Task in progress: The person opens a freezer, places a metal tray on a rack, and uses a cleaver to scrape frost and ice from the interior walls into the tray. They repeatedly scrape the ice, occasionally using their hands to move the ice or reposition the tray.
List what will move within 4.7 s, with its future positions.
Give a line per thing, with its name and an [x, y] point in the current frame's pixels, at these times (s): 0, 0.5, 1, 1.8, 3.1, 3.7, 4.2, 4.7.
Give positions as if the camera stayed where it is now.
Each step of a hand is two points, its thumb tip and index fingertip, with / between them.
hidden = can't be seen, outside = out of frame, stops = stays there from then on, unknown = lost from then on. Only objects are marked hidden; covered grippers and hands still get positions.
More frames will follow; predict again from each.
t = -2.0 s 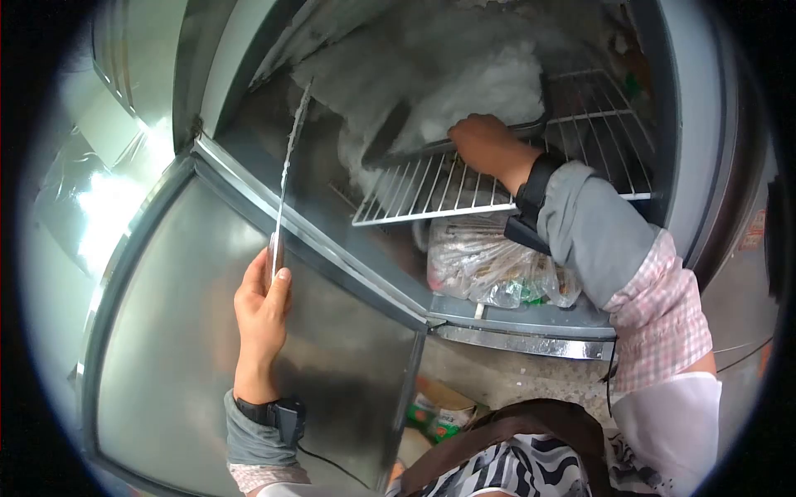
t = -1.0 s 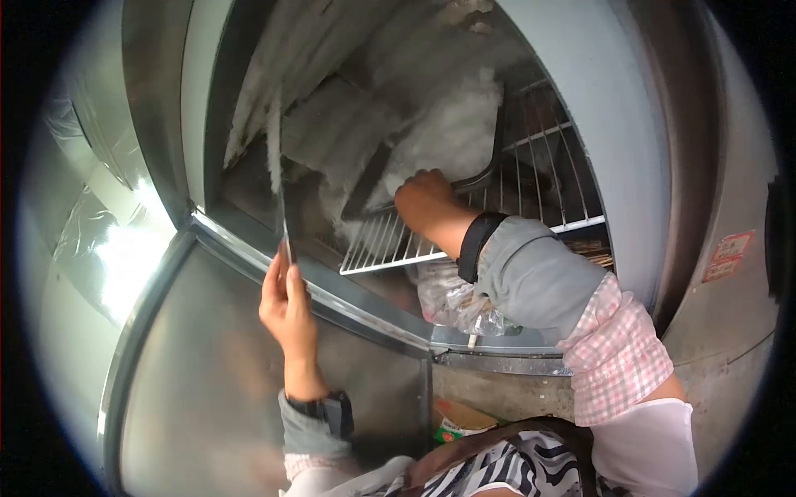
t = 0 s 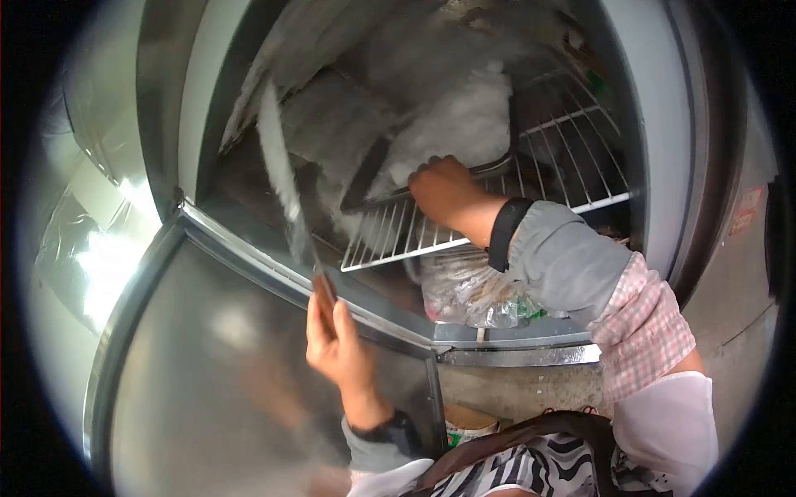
cleaver with wooden handle: [292, 211] [294, 211] [288, 205] [342, 199] [359, 79] [377, 75] [395, 38] [396, 33]
dark metal tray of frost: [439, 140] [440, 139] [441, 141] [445, 138] [447, 128] [448, 126] [453, 123] [458, 86]
left hand: [334, 304]/[316, 289] [346, 298]/[325, 284] [354, 304]/[329, 289] [381, 307]/[358, 287] [379, 115]/[364, 111] [386, 121]/[370, 112] [404, 77]/[384, 76] [403, 66]/[388, 67]
right hand: [426, 193]/[423, 190] [424, 191]/[423, 190] [427, 200]/[424, 200] [424, 193]/[424, 191] [427, 188]/[427, 186] [425, 191]/[426, 190] [425, 199]/[423, 198] [471, 124]/[472, 122]

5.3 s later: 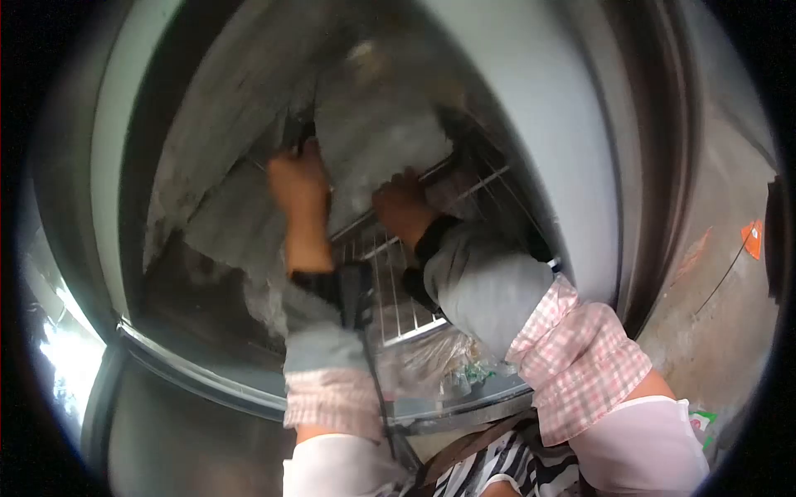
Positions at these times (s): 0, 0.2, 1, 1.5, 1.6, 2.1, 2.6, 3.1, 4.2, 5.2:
cleaver with wooden handle: [302, 118] [298, 127] [271, 211] [256, 229] [247, 238] [237, 247] [210, 260] [205, 254] [216, 214] [240, 213]
dark metal tray of frost: [377, 159] [371, 157] [374, 177] [374, 177] [374, 177] [366, 205] [353, 221] [344, 227] [345, 218] [352, 212]
left hand: [313, 142]/[294, 145] [310, 161]/[301, 165] [285, 256]/[268, 255] [301, 319]/[257, 308] [318, 321]/[282, 300] [312, 300]/[307, 300] [295, 311]/[291, 310] [291, 315]/[283, 313] [295, 309]/[286, 306] [298, 305]/[289, 306]
right hand: [383, 209]/[382, 206] [378, 206]/[380, 204] [310, 226]/[316, 217] [281, 259]/[288, 261] [278, 259]/[284, 262] [261, 243]/[265, 253] [225, 250]/[229, 258] [215, 245]/[219, 251] [230, 207]/[233, 216] [266, 209]/[273, 219]

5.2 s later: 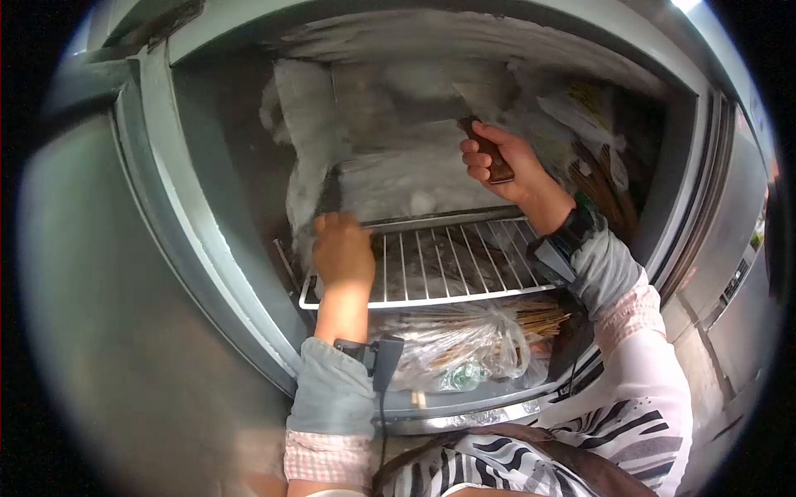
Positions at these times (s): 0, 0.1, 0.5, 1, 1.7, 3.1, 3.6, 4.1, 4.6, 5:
cleaver with wooden handle: [438, 102] [435, 95] [402, 85] [384, 90] [375, 103] [496, 135] [516, 190] [430, 117] [436, 127] [432, 122]
dark metal tray of frost: [417, 184] [415, 184] [406, 186] [400, 173] [409, 172] [440, 176] [429, 199] [443, 210] stops
left hand: [366, 232]/[352, 227] [368, 232]/[354, 228] [360, 235]/[348, 230] [355, 215]/[350, 212] [369, 214]/[358, 211] [370, 216]/[355, 212] [376, 253]/[367, 243] [359, 266]/[351, 253] [356, 272]/[347, 261] [356, 271]/[350, 261]
right hand: [476, 123]/[478, 135] [474, 118]/[478, 130] [421, 92]/[421, 99] [399, 93]/[400, 102] [386, 113]/[390, 122] [526, 199]/[522, 157] [598, 269]/[582, 261] [489, 171]/[476, 172] [500, 175]/[478, 164] [499, 168]/[473, 159]

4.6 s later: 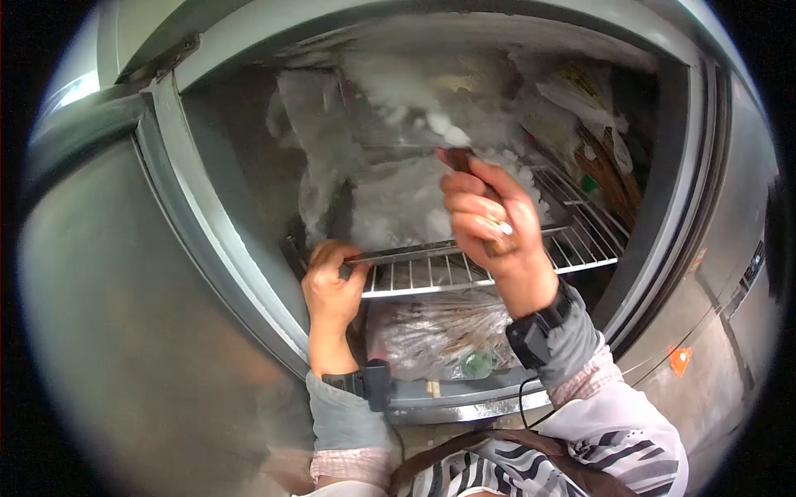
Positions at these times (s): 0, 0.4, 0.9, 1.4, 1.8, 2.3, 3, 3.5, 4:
cleaver with wooden handle: [417, 122] [411, 118] [383, 124] [406, 117] [404, 113] [383, 102] [418, 104] [448, 100] [448, 155]
dark metal tray of frost: [435, 206] [428, 203] [417, 205] [421, 203] [421, 203] [428, 203] [431, 195] [440, 198] [444, 213]
left hand: [361, 262]/[353, 252] [361, 260]/[355, 251] [361, 264]/[354, 256] [341, 267]/[333, 252] [338, 285]/[339, 274] [369, 266]/[355, 256] [368, 249]/[355, 240] [370, 250]/[358, 241] [378, 265]/[367, 259]
right hand: [482, 161]/[458, 152] [479, 155]/[450, 148] [465, 155]/[436, 152] [488, 163]/[446, 153] [481, 147]/[454, 146] [439, 121]/[436, 133] [487, 135]/[465, 136] [507, 120]/[500, 125] [498, 219]/[484, 207]

